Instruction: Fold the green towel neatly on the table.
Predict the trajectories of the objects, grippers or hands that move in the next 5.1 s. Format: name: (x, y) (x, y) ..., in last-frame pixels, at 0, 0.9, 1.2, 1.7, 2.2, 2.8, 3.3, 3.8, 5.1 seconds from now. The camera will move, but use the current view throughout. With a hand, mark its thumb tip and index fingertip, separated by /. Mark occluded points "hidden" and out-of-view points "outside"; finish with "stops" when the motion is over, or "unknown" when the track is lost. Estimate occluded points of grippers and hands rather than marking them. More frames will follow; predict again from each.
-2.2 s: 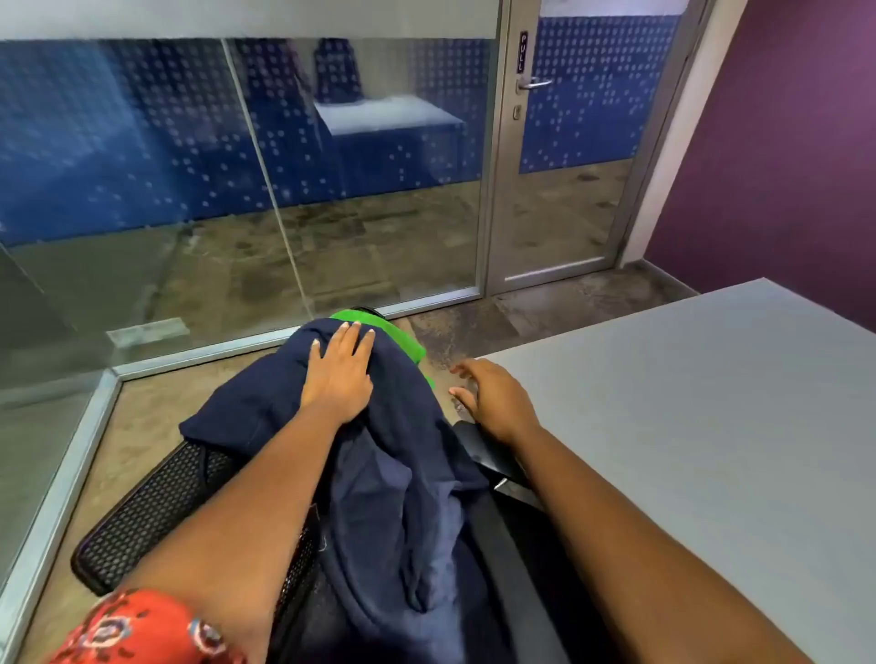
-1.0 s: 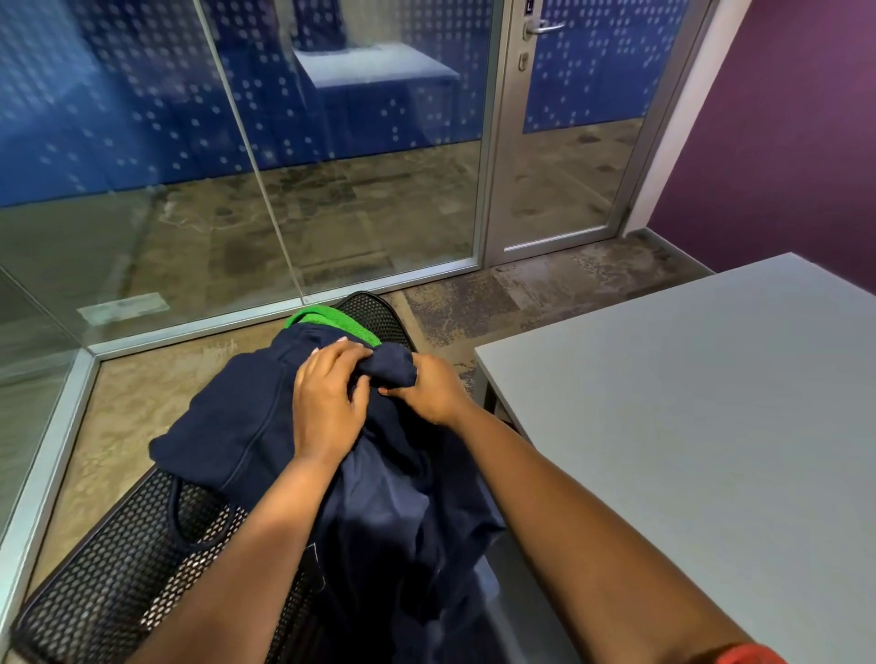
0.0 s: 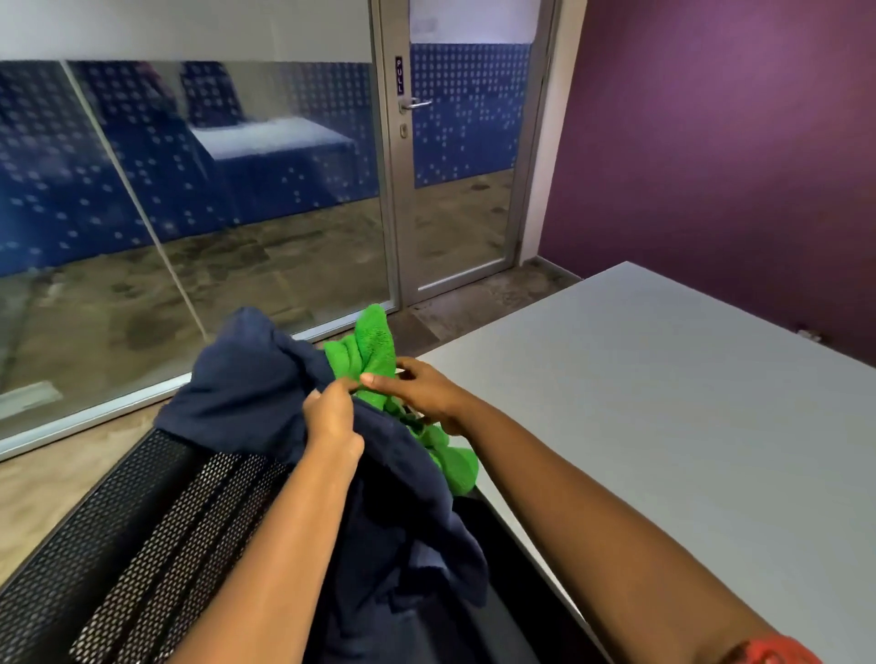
green towel: (376, 363) (694, 282) outside outside (830, 568) (802, 563) (775, 519) (762, 506) (626, 394)
navy blue hoodie: (356, 472) (580, 462) (680, 446) (717, 567) (617, 536) (615, 547) (604, 505) (596, 490) (501, 395)
left hand: (353, 384)/(350, 384) (693, 394)/(612, 293) (820, 366)/(767, 272) (810, 510)/(803, 439) (711, 593)/(629, 486) (693, 578)/(627, 490) (634, 510)/(629, 448) (645, 563)/(619, 493) (545, 416)/(544, 390)
right hand: (364, 378)/(371, 378) (647, 307)/(649, 294) (833, 270)/(829, 275) outside (830, 615)/(777, 549) (785, 556)/(855, 530) (769, 514)/(844, 502) (743, 487)/(810, 490) (626, 426)/(651, 403)

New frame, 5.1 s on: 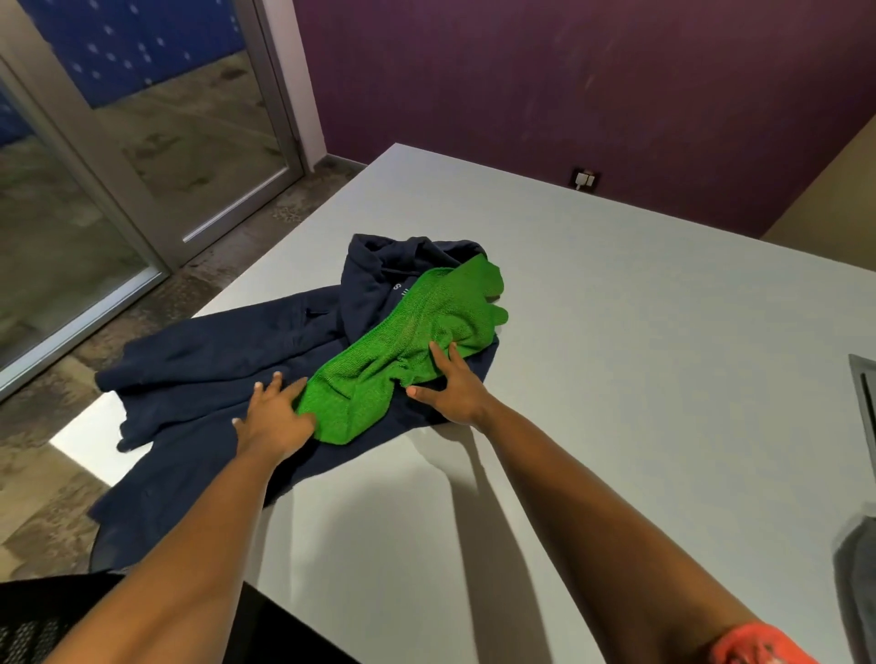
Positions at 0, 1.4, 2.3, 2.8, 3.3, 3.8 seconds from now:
green towel: (400, 345) (517, 427) (590, 497) (589, 504) (626, 561) (632, 543)
navy blue hoodie: (281, 376) (315, 358) stops
left hand: (313, 410)/(306, 371) (447, 485)/(433, 429) (540, 421)/(531, 380) (560, 425)/(544, 394) (581, 464)/(591, 438) (620, 450)/(633, 443)
right hand: (407, 391)/(434, 341) (704, 496)/(685, 489) (668, 442)/(662, 402) (653, 474)/(649, 428) (690, 505)/(670, 491) (698, 497)/(675, 469)

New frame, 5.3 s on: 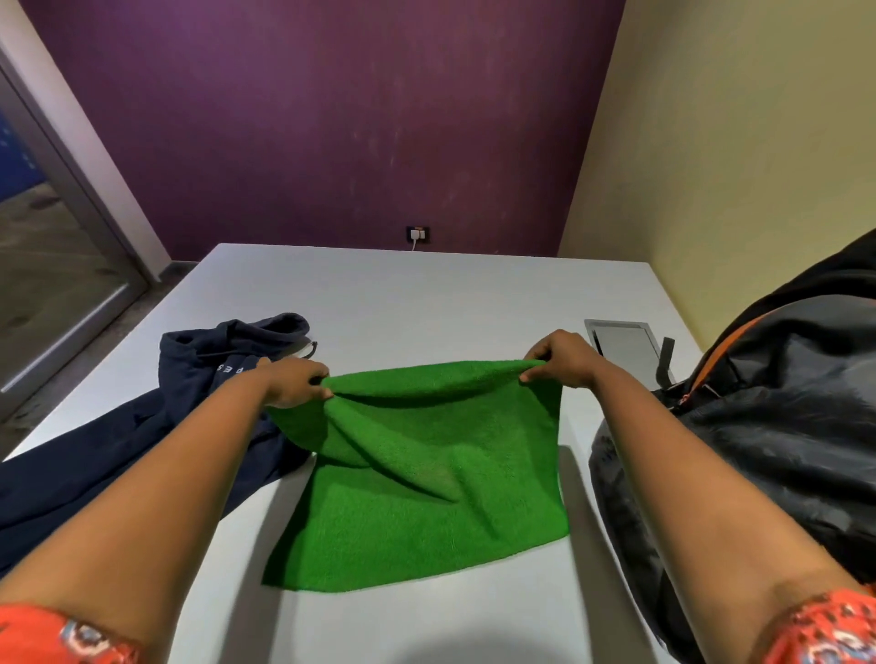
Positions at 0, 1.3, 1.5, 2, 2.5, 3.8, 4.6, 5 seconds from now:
green towel: (427, 468) (430, 425) (426, 467) (435, 477) (448, 431) (434, 456) stops
left hand: (331, 391)/(317, 393) (292, 489)/(297, 477) (281, 553)/(290, 535) (304, 493)/(310, 474) (343, 377)/(344, 360) (408, 472)/(410, 440) (404, 481)/(412, 443) (401, 488)/(413, 437)
right hand: (520, 380)/(523, 374) (537, 472)/(536, 450) (542, 539)/(540, 523) (561, 501)/(555, 480) (555, 397)/(557, 381) (505, 467)/(496, 457) (521, 419)/(518, 408) (491, 429)/(501, 435)

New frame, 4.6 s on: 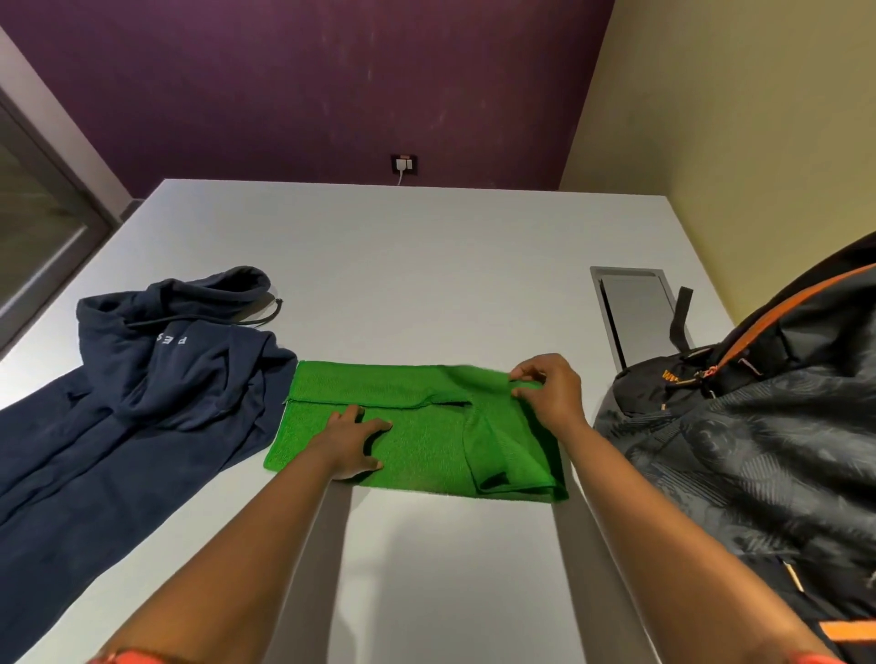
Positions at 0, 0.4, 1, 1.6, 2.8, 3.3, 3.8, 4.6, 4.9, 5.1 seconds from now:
green towel: (415, 430) (417, 428) (429, 431) (426, 432) (422, 444) (433, 437) (428, 451) (439, 440) stops
left hand: (382, 460)/(392, 417) (380, 468)/(394, 410) (392, 474)/(392, 413) (370, 437)/(349, 389) (290, 435)/(290, 451) (316, 439)/(298, 458) (305, 483)/(285, 496) (299, 433)/(296, 456) (295, 437)/(291, 450) (305, 445)/(293, 452)
right hand: (516, 391)/(513, 380) (481, 405)/(493, 410) (547, 358)/(544, 347) (490, 427)/(487, 393) (549, 396)/(552, 384) (574, 395)/(574, 380) (572, 393)/(567, 378) (560, 354)/(558, 354) (549, 368)/(552, 355) (481, 418)/(493, 384)

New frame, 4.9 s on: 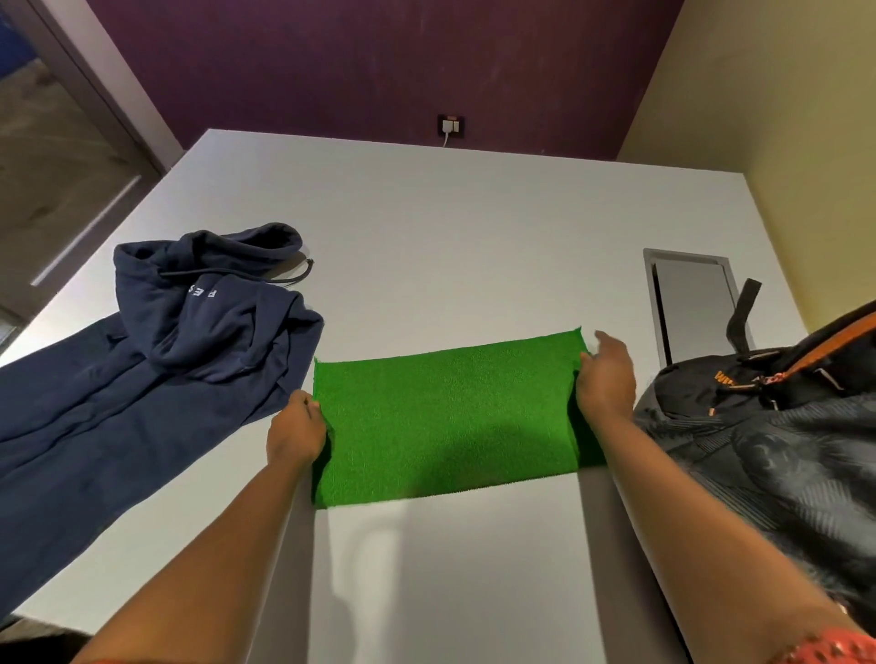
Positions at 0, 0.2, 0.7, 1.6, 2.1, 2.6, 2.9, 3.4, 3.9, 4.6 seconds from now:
green towel: (452, 420) (458, 420) (451, 421) (423, 405) (412, 407) (390, 411) (393, 409) (390, 405) (389, 403) (405, 417)
left hand: (314, 399)/(310, 412) (324, 409)/(311, 415) (402, 477)/(387, 403) (384, 385)/(390, 381) (381, 399)/(374, 394) (339, 407)/(324, 415) (345, 411)/(352, 368) (344, 407)/(330, 359) (398, 436)/(365, 366) (392, 469)/(392, 371)
right hand: (583, 356)/(588, 342) (504, 401)/(520, 367) (566, 400)/(601, 383) (444, 361)/(450, 357) (474, 384)/(471, 366) (433, 413)/(450, 377) (471, 414)/(462, 364) (453, 386)/(457, 357) (396, 426)/(396, 379) (448, 372)/(451, 361)

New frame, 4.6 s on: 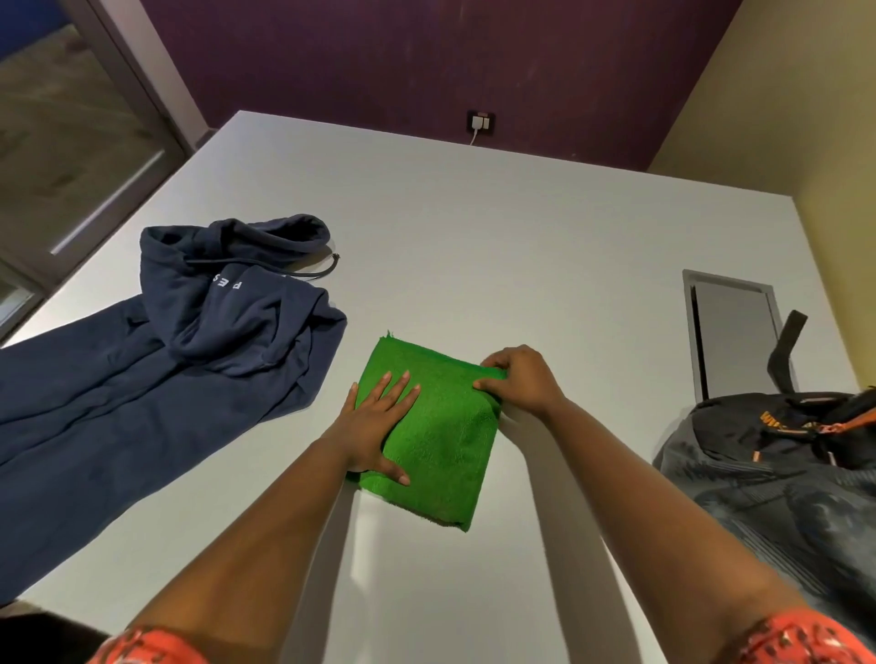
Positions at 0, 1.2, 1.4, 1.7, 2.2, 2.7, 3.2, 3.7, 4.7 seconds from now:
green towel: (427, 429) (426, 420) (425, 420) (423, 421) (427, 424) (463, 448) (457, 414) (458, 424) (462, 424)
left hand: (410, 482)/(416, 379) (397, 454)/(381, 377) (369, 395)/(354, 371) (367, 425)/(365, 410) (376, 490)/(409, 444) (396, 472)/(396, 469) (386, 399)/(395, 397) (404, 411)/(387, 380) (435, 433)/(458, 405)
right hand: (475, 385)/(478, 374) (484, 457)/(467, 398) (490, 416)/(500, 380) (457, 492)/(466, 468) (490, 484)/(472, 473) (537, 456)/(521, 453) (524, 422)/(528, 432) (520, 411)/(524, 418) (482, 429)/(500, 380)

